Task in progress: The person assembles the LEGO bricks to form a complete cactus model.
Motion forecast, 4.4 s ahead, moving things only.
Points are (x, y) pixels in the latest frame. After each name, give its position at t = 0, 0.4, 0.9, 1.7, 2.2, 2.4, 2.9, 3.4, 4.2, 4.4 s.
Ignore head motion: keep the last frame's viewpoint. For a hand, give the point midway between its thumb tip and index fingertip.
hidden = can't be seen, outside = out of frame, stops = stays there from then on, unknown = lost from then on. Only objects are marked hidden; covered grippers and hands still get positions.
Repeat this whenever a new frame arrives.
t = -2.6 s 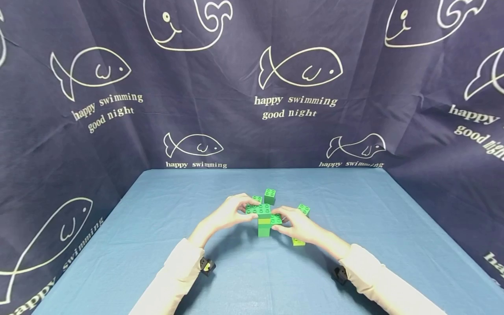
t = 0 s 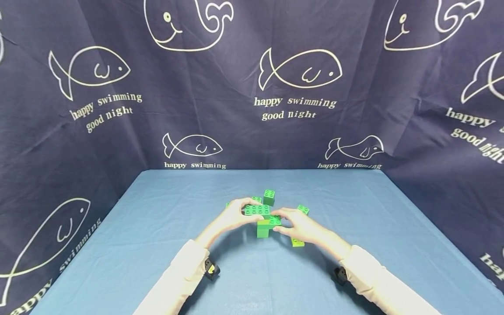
lime green flat LEGO brick: (298, 242) (298, 242) (298, 242) (297, 239) (296, 235) (296, 231) (294, 226) (289, 225) (283, 218) (282, 216)
right hand: (277, 222) (283, 222) (294, 228) (300, 242) (298, 238) (298, 234) (296, 228) (291, 227) (285, 221) (283, 217)

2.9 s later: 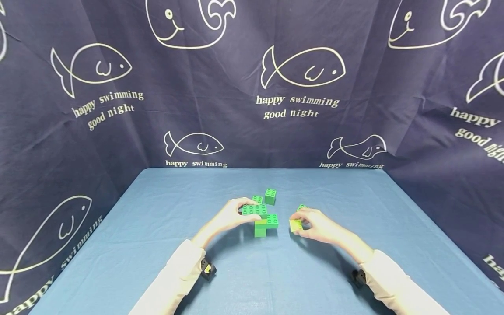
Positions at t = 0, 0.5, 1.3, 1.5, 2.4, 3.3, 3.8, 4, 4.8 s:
lime green flat LEGO brick: (296, 226) (290, 225) (285, 218) (283, 216) (279, 216) stops
right hand: (298, 227) (292, 227) (286, 220) (284, 217) (280, 217) stops

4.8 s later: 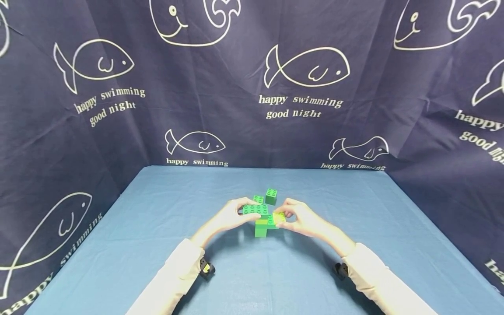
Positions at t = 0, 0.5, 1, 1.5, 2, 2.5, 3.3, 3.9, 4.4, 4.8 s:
right hand: (280, 221) (281, 221) (285, 220) (294, 214) (300, 209) (304, 208) (305, 212) (303, 215) stops

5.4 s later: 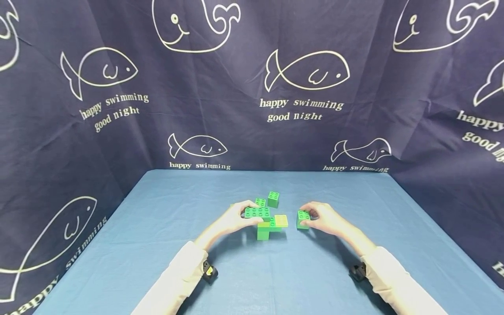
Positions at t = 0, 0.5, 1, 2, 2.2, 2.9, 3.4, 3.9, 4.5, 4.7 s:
green square LEGO brick: (303, 220) (303, 216) (302, 213) (292, 212) stops
right hand: (306, 217) (305, 215) (304, 211) (294, 212) (293, 213) stops

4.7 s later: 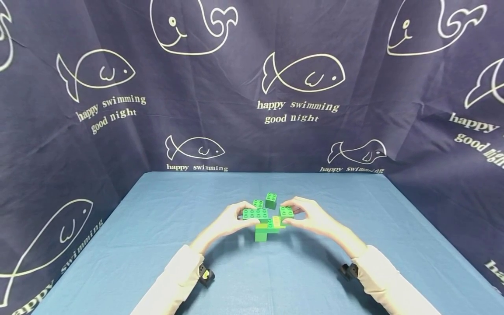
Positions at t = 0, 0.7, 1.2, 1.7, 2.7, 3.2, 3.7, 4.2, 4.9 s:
right hand: (288, 215) (293, 215) (299, 216) (297, 209) (286, 201) (281, 199) (277, 196) (272, 196) (273, 199)

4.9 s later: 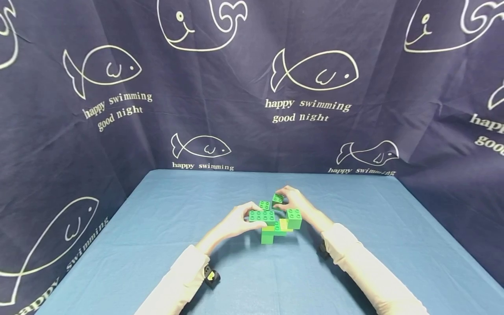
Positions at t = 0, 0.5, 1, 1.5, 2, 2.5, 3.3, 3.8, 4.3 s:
green square LEGO brick: (277, 201) (278, 203) (277, 204) (278, 205) (281, 201) (285, 199) (288, 194) stops
right hand: (280, 201) (281, 201) (282, 204) (283, 205) (285, 201) (288, 199) (292, 194) stops

